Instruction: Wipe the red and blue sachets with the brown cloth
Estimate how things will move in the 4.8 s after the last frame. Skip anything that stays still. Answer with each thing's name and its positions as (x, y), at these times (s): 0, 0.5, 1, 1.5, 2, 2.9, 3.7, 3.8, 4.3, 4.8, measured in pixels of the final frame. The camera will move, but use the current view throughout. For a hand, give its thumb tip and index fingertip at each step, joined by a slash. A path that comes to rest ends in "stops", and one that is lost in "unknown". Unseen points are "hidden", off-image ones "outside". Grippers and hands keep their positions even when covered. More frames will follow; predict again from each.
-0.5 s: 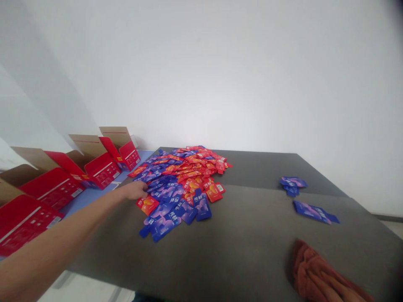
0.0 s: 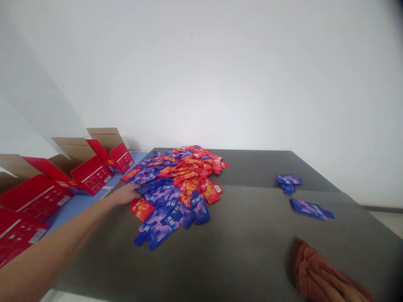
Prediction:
brown cloth: hidden hidden (314, 265) (251, 235) (242, 242) (268, 236) (290, 231) (293, 234) stops
blue sachet: hidden (145, 185) (240, 234) (235, 252) (237, 269) (246, 262) (248, 256) (248, 256) (249, 257) (254, 257)
left hand: (141, 196)/(143, 194) (142, 196)/(144, 195) (234, 250)/(231, 246) (240, 253)/(241, 246) (231, 250)/(229, 246) (232, 257)/(234, 256) (229, 254)/(231, 254) (228, 254)/(230, 254) (227, 269)/(231, 258) (251, 285)/(247, 252)

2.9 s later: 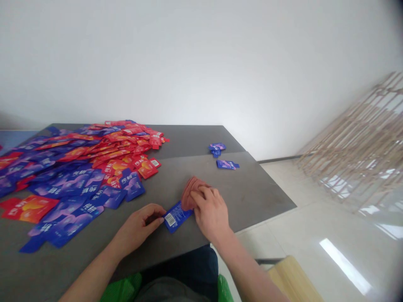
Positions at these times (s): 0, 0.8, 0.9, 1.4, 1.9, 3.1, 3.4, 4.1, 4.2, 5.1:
brown cloth: (193, 191) (211, 184) (213, 185) (212, 187) (212, 186) (213, 187) (213, 187) (161, 213) (155, 216) (175, 193)
blue sachet: (177, 216) (180, 212) (179, 212) (179, 212) (184, 211) (173, 206) (167, 210) (157, 235) (158, 234) (163, 222)
left hand: (164, 218)/(166, 217) (161, 217)/(165, 217) (161, 217)/(164, 216) (158, 229)/(165, 219) (180, 231)/(180, 210) (166, 210)/(164, 210) (160, 213)/(156, 215) (150, 229)/(155, 224) (148, 229)/(155, 223) (152, 232)/(156, 221)
right hand: (194, 205)/(189, 197) (209, 195)/(205, 190) (213, 194)/(210, 187) (212, 197)/(208, 189) (212, 197)/(208, 189) (213, 197)/(210, 188) (214, 197)/(210, 188) (169, 224)/(160, 213) (156, 233)/(148, 225) (176, 204)/(171, 201)

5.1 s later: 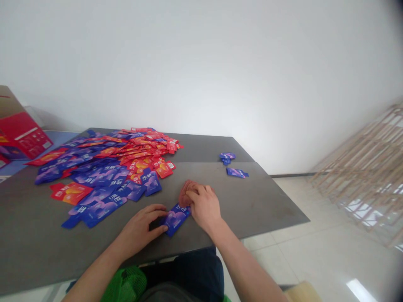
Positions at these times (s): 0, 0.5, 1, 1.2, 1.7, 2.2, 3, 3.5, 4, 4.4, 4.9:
brown cloth: (189, 192) (185, 195) (178, 198) (175, 210) (219, 195) stops
blue sachet: (176, 218) (174, 219) (172, 223) (173, 220) (177, 213) (177, 211) (179, 210) (178, 208) (190, 175) (232, 159) (233, 164)
left hand: (166, 225)/(169, 216) (166, 225)/(169, 215) (166, 224)/(169, 216) (165, 225)/(169, 216) (166, 222)/(168, 214) (171, 222)/(174, 213) (176, 218)/(179, 204) (182, 208)/(177, 207) (195, 175)/(190, 176) (236, 160)/(230, 159) (193, 158)/(189, 157)
right hand: (189, 202)/(185, 199) (187, 205)/(183, 201) (182, 209)/(179, 206) (175, 223)/(172, 219) (219, 205)/(215, 197) (218, 205)/(214, 197) (219, 205)/(214, 197) (218, 205)/(214, 197) (217, 204)/(213, 197) (214, 204)/(213, 197) (221, 207)/(215, 198)

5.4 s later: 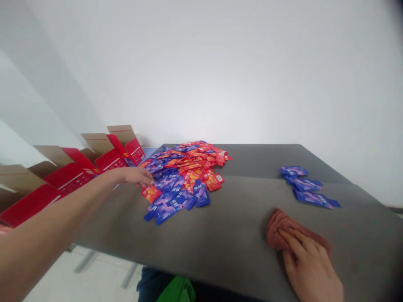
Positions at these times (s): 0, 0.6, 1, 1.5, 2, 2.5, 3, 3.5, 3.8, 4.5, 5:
brown cloth: (288, 232) (291, 233) (293, 235) (290, 233) (290, 231) (286, 227) (286, 227) (253, 220) (243, 229) (261, 216) (256, 214)
red sachet: (152, 194) (152, 194) (153, 195) (151, 193) (164, 186) (233, 231) (238, 235) (238, 235) (239, 235) stops
left hand: (155, 186)/(153, 187) (144, 187)/(140, 186) (147, 192)/(141, 191) (149, 183)/(144, 186) (160, 170)/(158, 171) (243, 214)/(237, 213) (234, 219)/(233, 219) (226, 278)/(234, 266) (228, 263)/(230, 266) (233, 257)/(232, 262) (233, 256)/(232, 262)
right hand: (286, 248)/(282, 233) (288, 251)/(285, 237) (289, 254)/(285, 239) (288, 253)/(285, 237) (288, 246)/(283, 233) (285, 243)/(277, 227) (285, 241)/(277, 226) (264, 240)/(250, 222) (242, 248)/(233, 237) (258, 231)/(252, 226) (257, 228)/(250, 224)

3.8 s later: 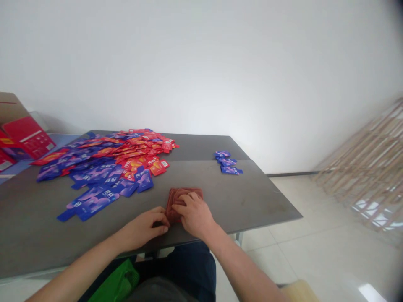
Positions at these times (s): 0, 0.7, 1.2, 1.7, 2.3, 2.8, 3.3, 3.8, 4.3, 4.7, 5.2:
brown cloth: (181, 202) (195, 189) (192, 189) (198, 185) (207, 183) (212, 188) (213, 188) (212, 188) (212, 188) (212, 188) (173, 197)
red sachet: (180, 210) (182, 208) (181, 208) (182, 207) (183, 206) (184, 205) (186, 202) (186, 200) (174, 192) (176, 201) (174, 202)
left hand: (166, 230)/(167, 233) (171, 225)/(171, 230) (171, 225)/(171, 230) (171, 225)/(171, 230) (170, 225)/(171, 230) (154, 239)/(165, 231) (183, 221)/(181, 208) (175, 213)/(182, 207) (172, 190)/(173, 194) (166, 201)/(171, 197) (167, 208)/(169, 200)
right hand: (179, 216)/(172, 211) (192, 201)/(189, 198) (192, 199)/(187, 198) (196, 196)/(192, 194) (204, 192)/(201, 191) (208, 196)/(205, 192) (209, 197)/(205, 193) (209, 197)/(205, 192) (209, 197)/(205, 192) (209, 198)/(206, 191) (170, 208)/(168, 203)

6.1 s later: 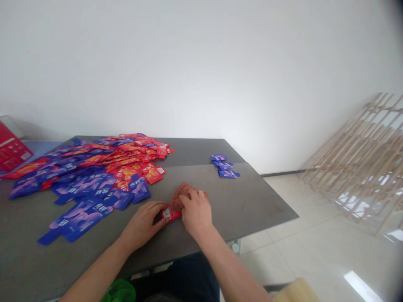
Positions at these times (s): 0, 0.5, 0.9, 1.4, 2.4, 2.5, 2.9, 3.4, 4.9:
brown cloth: (184, 196) (176, 199) (194, 191) (213, 191) (218, 196) (218, 196) (218, 195) (215, 198) (219, 199)
red sachet: (171, 214) (168, 218) (175, 210) (177, 210) (182, 196) (182, 193) (198, 169) (229, 157) (222, 163)
left hand: (168, 218)/(168, 210) (167, 219)/(168, 211) (167, 218)/(167, 209) (166, 218)/(166, 209) (170, 201)/(169, 202) (171, 199)/(169, 201) (189, 175)/(187, 176) (225, 158)/(220, 157) (95, 191)/(78, 192)
right hand: (183, 204)/(181, 202) (176, 207)/(174, 205) (192, 197)/(190, 197) (214, 198)/(209, 194) (217, 206)/(212, 197) (217, 205)/(212, 197) (215, 205)/(210, 198) (206, 204)/(206, 200) (218, 209)/(216, 202)

